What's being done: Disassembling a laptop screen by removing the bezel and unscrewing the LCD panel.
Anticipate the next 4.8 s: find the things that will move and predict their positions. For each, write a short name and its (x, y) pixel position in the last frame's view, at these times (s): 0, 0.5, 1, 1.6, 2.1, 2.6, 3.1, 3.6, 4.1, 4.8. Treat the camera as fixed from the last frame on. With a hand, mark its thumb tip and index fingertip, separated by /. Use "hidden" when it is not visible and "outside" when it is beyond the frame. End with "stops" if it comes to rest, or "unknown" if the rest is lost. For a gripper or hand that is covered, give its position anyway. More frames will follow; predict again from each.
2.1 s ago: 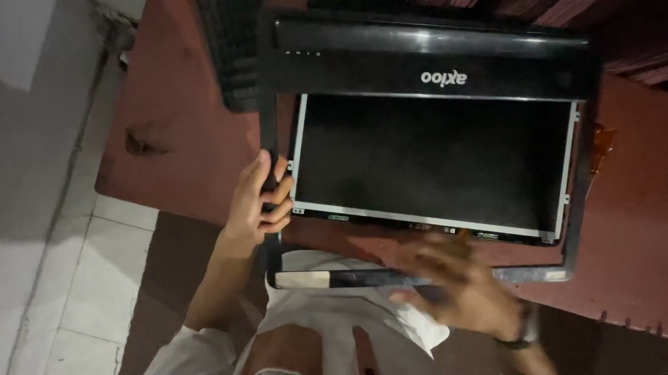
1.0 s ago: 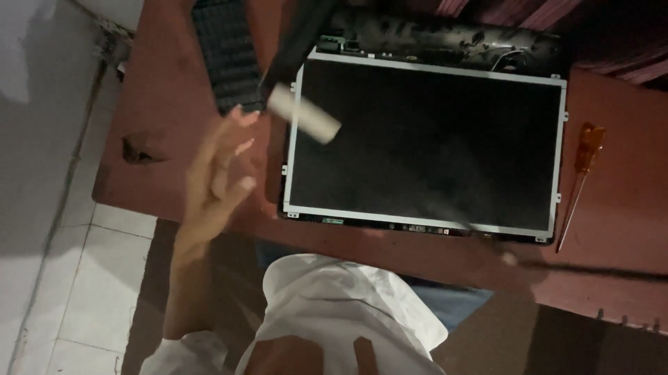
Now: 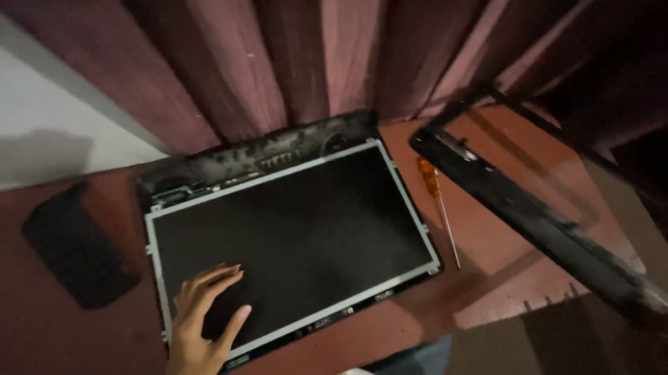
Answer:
black plastic screen bezel: (532, 219) (461, 237) (473, 238) (488, 236) (474, 206) (471, 217) stops
short orange-handled screwdriver: hidden hidden hidden hidden hidden hidden (293, 179) (310, 177) (365, 146) (431, 147)
left hand: (245, 306)/(240, 277) (300, 325)/(296, 282) (296, 324)/(290, 286) (295, 322)/(290, 288) (292, 323)/(289, 292) (284, 327)/(282, 289) (177, 226)/(170, 209) (133, 235)/(138, 215) (144, 237)/(153, 225) (144, 232)/(155, 223)
right hand: (609, 316)/(605, 307) (511, 305)/(537, 282) (500, 288)/(502, 274) (498, 280)/(510, 277) (473, 231)/(490, 236) (461, 220)/(471, 217) (301, 187)/(289, 177) (322, 187)/(305, 165) (369, 148)/(364, 147) (428, 143)/(449, 123)

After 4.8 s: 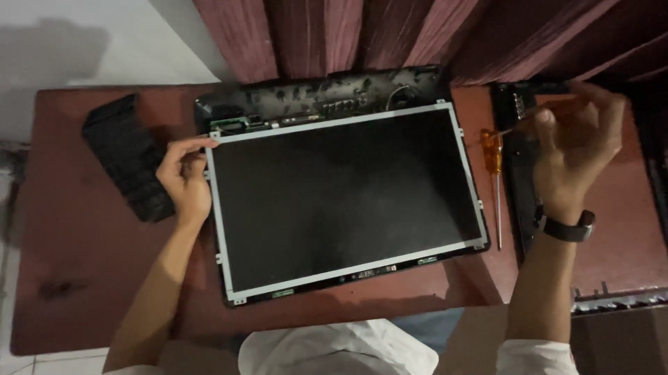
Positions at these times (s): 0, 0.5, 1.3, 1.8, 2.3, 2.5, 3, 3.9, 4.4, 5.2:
laptop lid with LCD panel: (339, 184) (339, 184) (339, 184) (339, 184) (339, 184) (339, 184) (339, 184) (336, 187) (337, 207) (348, 221)
long orange-handled screwdriver: (496, 175) (496, 175) (496, 175) (496, 175) (496, 175) (496, 175) (496, 175) (503, 181) (460, 211) (485, 236)
short orange-handled screwdriver: (534, 115) (355, 190) (213, 239) (220, 232) (465, 140) (501, 168) (493, 168) (476, 169) stops
left hand: (198, 154)/(210, 146) (175, 156)/(177, 145) (208, 268)/(205, 256) (207, 266)/(201, 253) (207, 268)/(208, 259) (295, 281)/(293, 253) (350, 284)/(359, 245) (267, 291)/(205, 255) (298, 349)/(257, 318) (244, 274)/(186, 236)
right hand: (534, 110)/(566, 90) (339, 196)/(346, 162) (185, 257)/(167, 235) (191, 246)/(180, 223) (464, 149)/(470, 149) (491, 163)/(499, 176) (494, 142)/(509, 148) (468, 161)/(452, 126) (421, 224)/(436, 217) (457, 244)/(477, 232)

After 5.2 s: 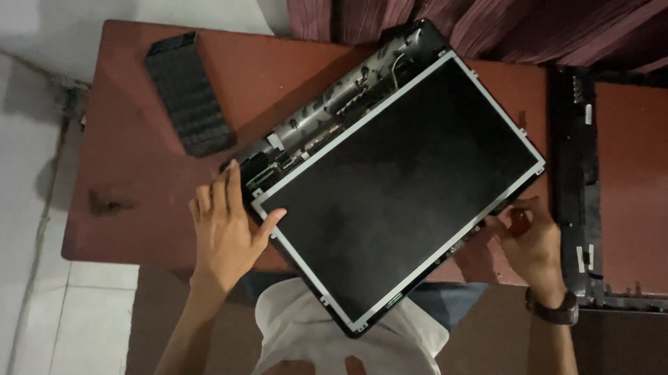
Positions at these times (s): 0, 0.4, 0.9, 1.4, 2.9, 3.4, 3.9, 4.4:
laptop lid with LCD panel: (386, 179) (394, 182) (398, 198) (389, 184) (356, 187) stops
long orange-handled screwdriver: (519, 221) (527, 186) (507, 186) (454, 107) (609, 176) (607, 95) (595, 77) (579, 67)
left hand: (284, 209)/(234, 165) (272, 221)/(237, 189) (321, 315)/(308, 321) (433, 331)/(436, 330) (411, 302)/(393, 291) (409, 283)/(418, 248) (500, 124)/(501, 126) (495, 122)/(498, 120)
right hand: (491, 221)/(514, 211) (512, 185)/(522, 174) (479, 198)/(485, 165) (437, 113)/(430, 83) (631, 160)/(606, 171) (657, 81)/outside (620, 59)/outside (610, 44)/outside

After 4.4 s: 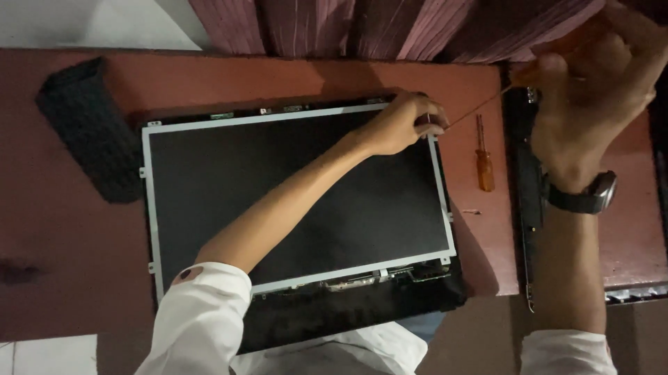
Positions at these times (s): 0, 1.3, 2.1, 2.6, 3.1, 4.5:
long orange-handled screwdriver: (514, 85) (517, 75) (508, 76) (509, 67) (506, 56) (520, 43)
left hand: (444, 130)/(446, 128) (548, 99)/(507, 74) (523, 98)/(536, 79) (525, 99)/(526, 67) (523, 81)/(503, 63) (509, 95)/(493, 68)
right hand: (542, 62)/(602, 17) (536, 30)/(558, 36) (565, 52)/(555, 20) (565, 32)/outside (519, 36)/(564, 23) (517, 22)/(570, 4)

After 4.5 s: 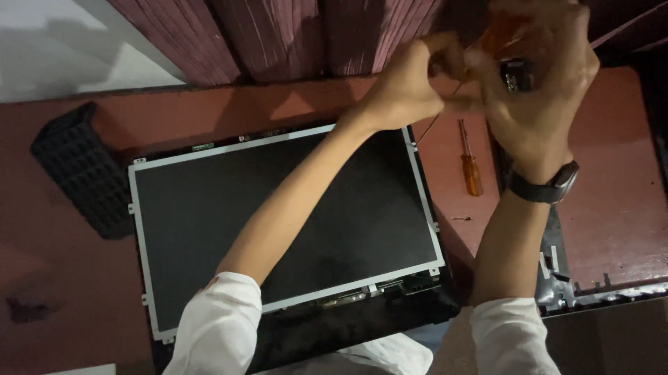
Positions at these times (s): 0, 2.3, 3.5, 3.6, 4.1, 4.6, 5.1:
long orange-handled screwdriver: (478, 57) (323, 140) (352, 186) (352, 186) (299, 168) (221, 141) (93, 98)
left hand: (481, 104)/(461, 80) (97, 201)/(87, 197) (115, 204)/(112, 204) (115, 204)/(115, 204) (82, 211)/(80, 194) (265, 161)/(238, 132) (170, 156)/(142, 124)
right hand: (473, 37)/(518, 17) (309, 172)/(287, 137) (292, 200)/(282, 162) (292, 200)/(283, 161) (330, 160)/(305, 136) unknown

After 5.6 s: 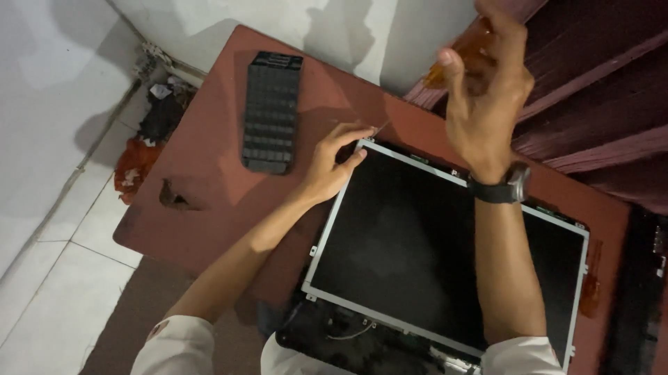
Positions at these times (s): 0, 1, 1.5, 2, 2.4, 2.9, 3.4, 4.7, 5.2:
long orange-handled screwdriver: (428, 81) (433, 83) (431, 81) (432, 71) (426, 71) (430, 68) (428, 68) (417, 75) (400, 60)
left hand: (365, 150)/(374, 130) (364, 151)/(373, 136) (364, 152)/(373, 136) (366, 153)/(374, 139) (365, 152)/(373, 136) (365, 152)/(374, 136) (365, 150)/(373, 136) (430, 98)/(407, 69) (424, 93)/(392, 72)
right hand: (444, 48)/(477, 10) (451, 45)/(492, 5) (429, 41)/(505, 12) (423, 25)/outside (420, 23)/outside (424, 26)/outside (424, 17)/(479, 2) (387, 46)/(419, 32) (395, 39)/(417, 22)

